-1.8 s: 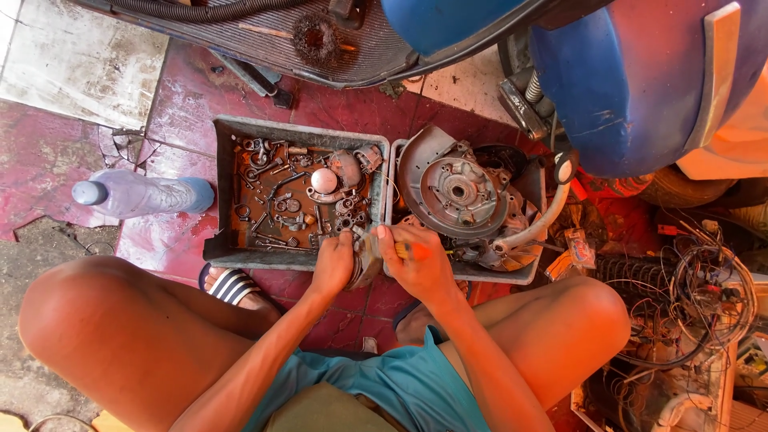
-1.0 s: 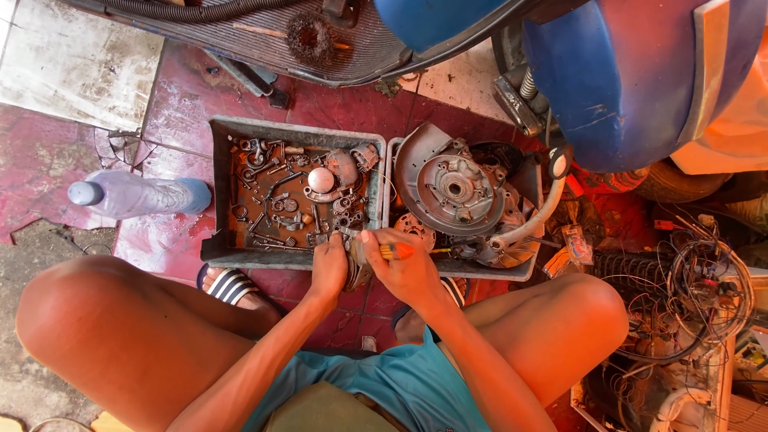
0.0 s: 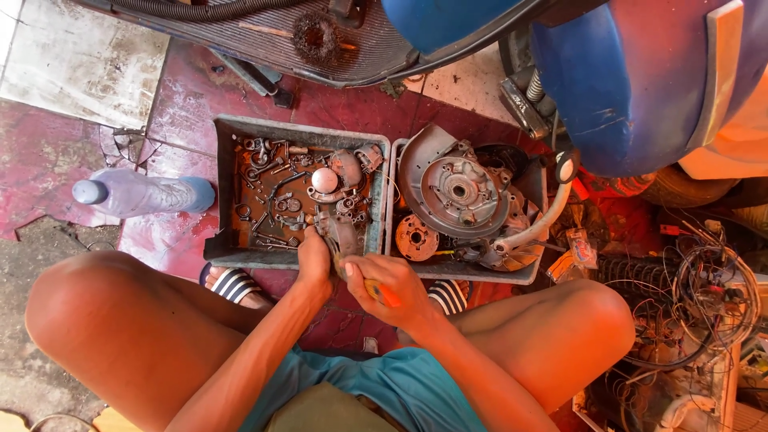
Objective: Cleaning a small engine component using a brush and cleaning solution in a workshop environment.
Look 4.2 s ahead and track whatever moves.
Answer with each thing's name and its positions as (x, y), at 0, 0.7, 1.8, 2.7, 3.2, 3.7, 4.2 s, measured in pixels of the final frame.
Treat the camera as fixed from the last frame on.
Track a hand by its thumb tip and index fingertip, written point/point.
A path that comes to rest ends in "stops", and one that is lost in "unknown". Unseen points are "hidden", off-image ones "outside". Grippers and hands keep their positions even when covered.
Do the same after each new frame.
small grey metal engine cover: (340, 244) (360, 250) (361, 257) (368, 273) (370, 278) (360, 270) (354, 266)
yellow paintbrush with orange tip: (370, 286) (426, 229) (428, 225) (421, 220) (421, 218) (417, 226) (411, 230)
left hand: (316, 214)/(316, 226) (339, 216)/(335, 226) (347, 225)/(334, 226) (354, 242)/(356, 243) (356, 246)/(362, 248) (342, 239)/(348, 243) (335, 237)/(347, 244)
right hand: (347, 266)/(341, 269) (415, 209)/(393, 211) (429, 204)/(401, 211) (416, 209)/(395, 219) (417, 199)/(394, 205) (412, 209)/(390, 219) (408, 213)/(387, 219)

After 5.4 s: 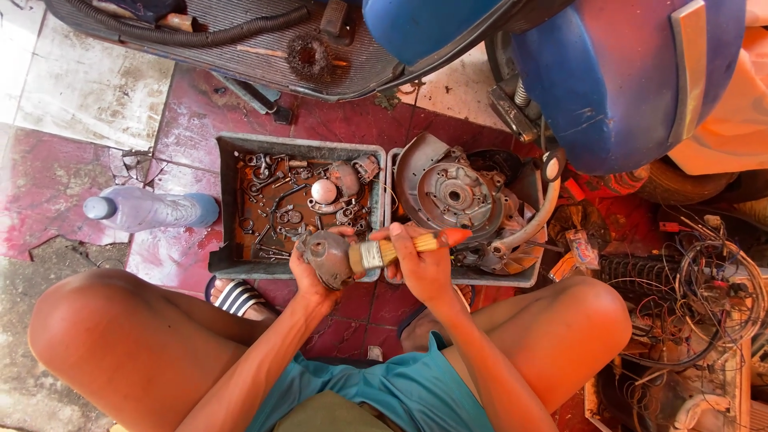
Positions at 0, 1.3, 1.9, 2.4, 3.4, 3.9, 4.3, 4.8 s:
yellow paintbrush with orange tip: (406, 247) (383, 271) (384, 263) (422, 236) (383, 239) (408, 216) (398, 252) (396, 246)
left hand: (299, 234)/(350, 230) (308, 236)/(339, 233) (311, 239)/(336, 241) (311, 240)/(359, 243) (314, 239)/(361, 241) (312, 240)/(359, 244) (309, 233)/(347, 238) (310, 234)/(343, 244)
right hand: (395, 227)/(373, 233) (361, 252)/(344, 249) (369, 243)/(352, 236) (422, 215)/(397, 206) (371, 236)/(374, 233) (395, 199)/(390, 193) (384, 236)/(370, 235) (383, 230)/(366, 226)

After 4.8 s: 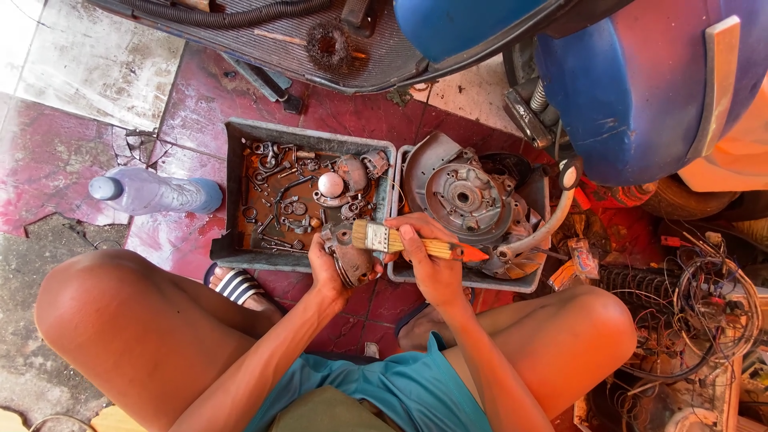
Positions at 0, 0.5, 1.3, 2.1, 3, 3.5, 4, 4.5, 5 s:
small grey metal engine cover: (349, 253) (351, 253) (345, 250) (335, 246) (323, 240) (336, 244) (349, 247) (363, 261) (369, 267)
yellow paintbrush with orange tip: (415, 244) (411, 247) (409, 252) (405, 249) (396, 257) (398, 263) (400, 261) (398, 256) (393, 252)
left hand: (324, 226)/(356, 238) (325, 227)/(353, 233) (320, 228)/(343, 230) (315, 226)/(339, 220) (289, 231)/(329, 213) (313, 216)/(335, 217) (321, 219)/(317, 237) (346, 233)/(342, 245) (348, 237)/(347, 250)
right hand: (403, 226)/(386, 221) (387, 228)/(384, 227) (387, 232)/(382, 232) (380, 232)/(378, 236) (375, 241)/(368, 243) (379, 249)/(367, 246) (381, 247)/(375, 256) (376, 233)/(372, 248) (374, 234)/(372, 251)

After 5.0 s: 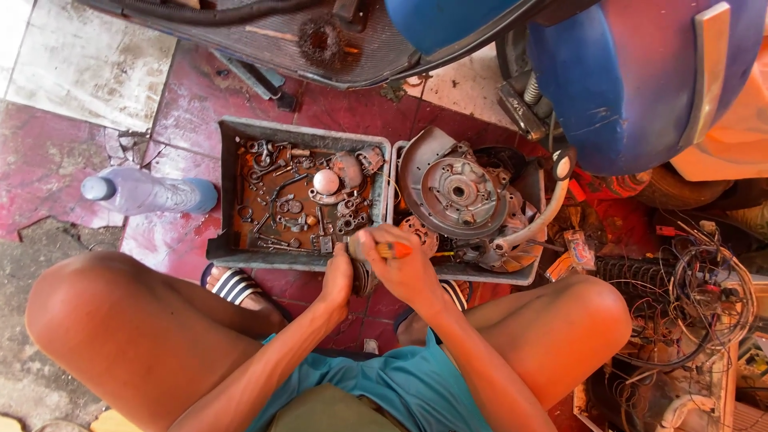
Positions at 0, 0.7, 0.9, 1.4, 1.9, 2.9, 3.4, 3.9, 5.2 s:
small grey metal engine cover: (360, 264) (353, 260) (350, 259) (327, 241) (315, 236) (315, 238) (320, 248) (329, 249) (350, 232)
yellow paintbrush with orange tip: (382, 248) (377, 256) (378, 257) (374, 266) (387, 261) (388, 262) (412, 232) (410, 233) (388, 231)
left hand: (337, 234)/(337, 247) (331, 224)/(338, 240) (327, 220)/(327, 240) (300, 216)/(326, 215) (287, 226)/(330, 211) (283, 230)/(324, 213) (300, 224)/(343, 212) (311, 223)/(360, 203) (322, 222)/(327, 220)
right hand: (362, 231)/(361, 248) (360, 238)/(358, 258) (359, 241)/(362, 262) (355, 247)/(353, 259) (363, 244)/(355, 241) (370, 246)/(354, 249) (412, 210)/(384, 212) (400, 215)/(386, 220) (370, 219)/(363, 218)

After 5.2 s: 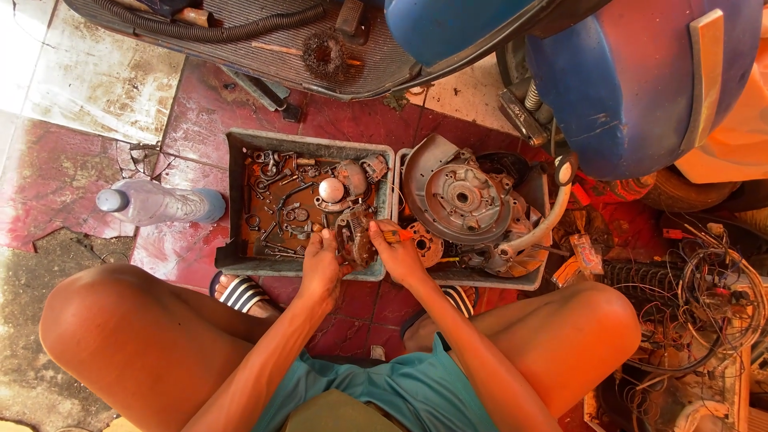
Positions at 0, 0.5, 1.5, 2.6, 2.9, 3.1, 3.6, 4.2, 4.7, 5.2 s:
small grey metal engine cover: (354, 238) (356, 242) (354, 247) (356, 252) (359, 254) (355, 249) (352, 247) (349, 236) stops
yellow paintbrush with orange tip: (391, 236) (394, 239) (424, 238) (378, 250) (389, 249) (383, 248) (382, 245) (393, 246) stops
left hand: (326, 227)/(331, 225) (331, 225)/(349, 235) (333, 221)/(359, 222) (341, 224)/(343, 225) (343, 220)/(350, 226) (338, 218)/(339, 214) (332, 220)/(332, 215) (361, 216)/(352, 220) (329, 209)/(330, 207) (331, 204)/(338, 203)
right hand: (374, 224)/(366, 224) (373, 225)/(365, 231) (419, 221)/(402, 207) (345, 260)/(349, 229) (382, 235)/(372, 255) (377, 239)/(361, 238) (380, 231)/(367, 247) (381, 245)/(373, 237) (385, 237)/(373, 235) (397, 238)/(382, 242)

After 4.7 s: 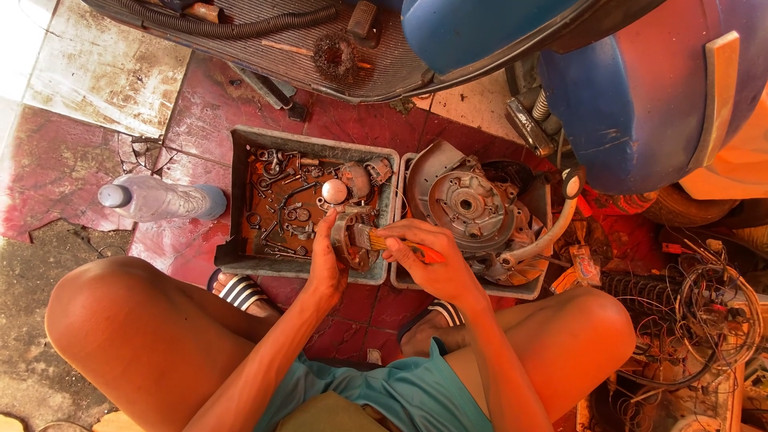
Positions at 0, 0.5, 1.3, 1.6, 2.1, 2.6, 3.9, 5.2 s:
small grey metal engine cover: (353, 239) (354, 241) (352, 237) (362, 233) (371, 255) (370, 261) (358, 252) (359, 239)
yellow paintbrush with orange tip: (396, 245) (396, 249) (403, 245) (414, 233) (428, 229) (415, 248) (389, 265) (401, 247)
left hand: (333, 208)/(333, 207) (335, 204)/(341, 203) (326, 201)/(345, 207) (340, 211)/(348, 207) (345, 223)/(378, 229) (342, 230)/(369, 239) (345, 218)/(364, 233) (339, 209)/(357, 222)
right hand: (390, 239)/(377, 236) (402, 240)/(387, 244) (405, 241)/(393, 239) (425, 223)/(409, 224) (452, 209)/(422, 227) (426, 221)/(413, 246) (392, 244)/(380, 268) (398, 230)/(386, 238)

